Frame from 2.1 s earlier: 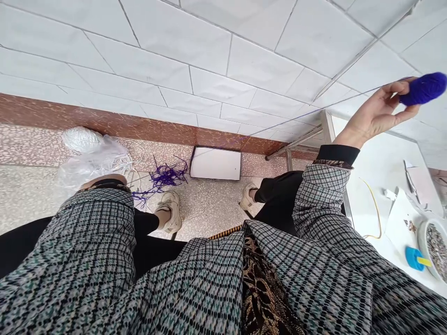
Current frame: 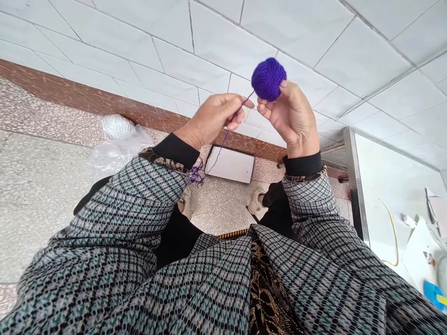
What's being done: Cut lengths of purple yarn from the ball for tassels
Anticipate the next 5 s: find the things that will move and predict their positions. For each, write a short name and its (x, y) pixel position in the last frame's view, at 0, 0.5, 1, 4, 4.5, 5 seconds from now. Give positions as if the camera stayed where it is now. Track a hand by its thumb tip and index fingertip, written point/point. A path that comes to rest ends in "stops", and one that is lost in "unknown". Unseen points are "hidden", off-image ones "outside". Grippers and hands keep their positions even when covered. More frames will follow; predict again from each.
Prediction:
purple yarn ball: (268, 79) (264, 118) (257, 139) (440, 83) (411, 91) (434, 77)
left hand: (245, 98)/(251, 114) (241, 114)/(232, 122) (240, 120)/(228, 129) (258, 172)/(263, 149) unknown
right hand: (268, 81)/(264, 80) (261, 116)/(256, 107) (256, 137)/(250, 126) outside/(418, 76) (420, 94)/(401, 102) (408, 57)/(377, 67)

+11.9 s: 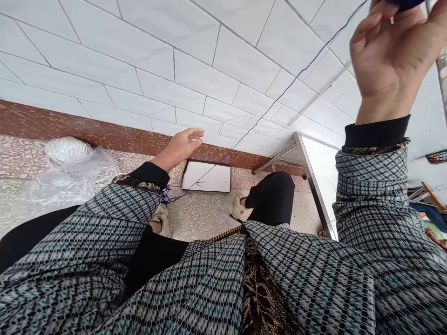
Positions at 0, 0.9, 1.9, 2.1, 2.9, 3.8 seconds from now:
purple yarn ball: (407, 4) (243, 98) (246, 110) (230, 111) (241, 109) (238, 114)
left hand: (204, 143)/(205, 134) (213, 108)/(215, 94) (212, 129)/(211, 108) (221, 127)/(218, 111) (214, 123)/(213, 124) (224, 131)/(220, 139)
right hand: outside (239, 89)/(240, 97) (244, 94)/(243, 107) (231, 92)/(232, 110) (243, 96)/(242, 110) (233, 113)/(234, 108)

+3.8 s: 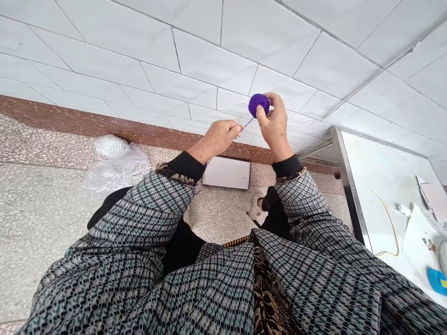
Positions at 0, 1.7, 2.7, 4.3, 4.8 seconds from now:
purple yarn ball: (258, 105) (271, 107) (309, 99) hidden (387, 107)
left hand: (240, 128)/(236, 138) (251, 131)/(242, 139) unknown
right hand: (252, 104)/(254, 98) (274, 104)/(263, 110) (311, 96)/(306, 98) unknown

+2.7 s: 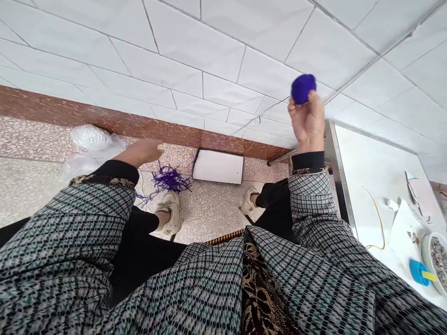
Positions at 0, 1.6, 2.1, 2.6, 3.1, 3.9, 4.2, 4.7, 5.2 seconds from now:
purple yarn ball: (303, 88) hidden (383, 99) (235, 110) (259, 97) (263, 109) (243, 153) (238, 117) (254, 145)

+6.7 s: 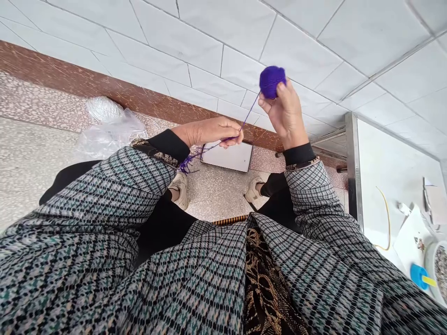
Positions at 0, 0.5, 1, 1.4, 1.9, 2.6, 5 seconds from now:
purple yarn ball: (272, 82) (347, 76) (345, 67) (253, 94) (245, 142) (261, 142) (335, 103)
left hand: (241, 138)/(235, 144) (230, 125)/(222, 129) unknown
right hand: (271, 84)/(268, 77) (347, 68)/(343, 77) (343, 71)/(347, 67) (250, 95)/(249, 84) (247, 147)/(238, 139) (268, 148)/(244, 132) (341, 90)/(334, 92)

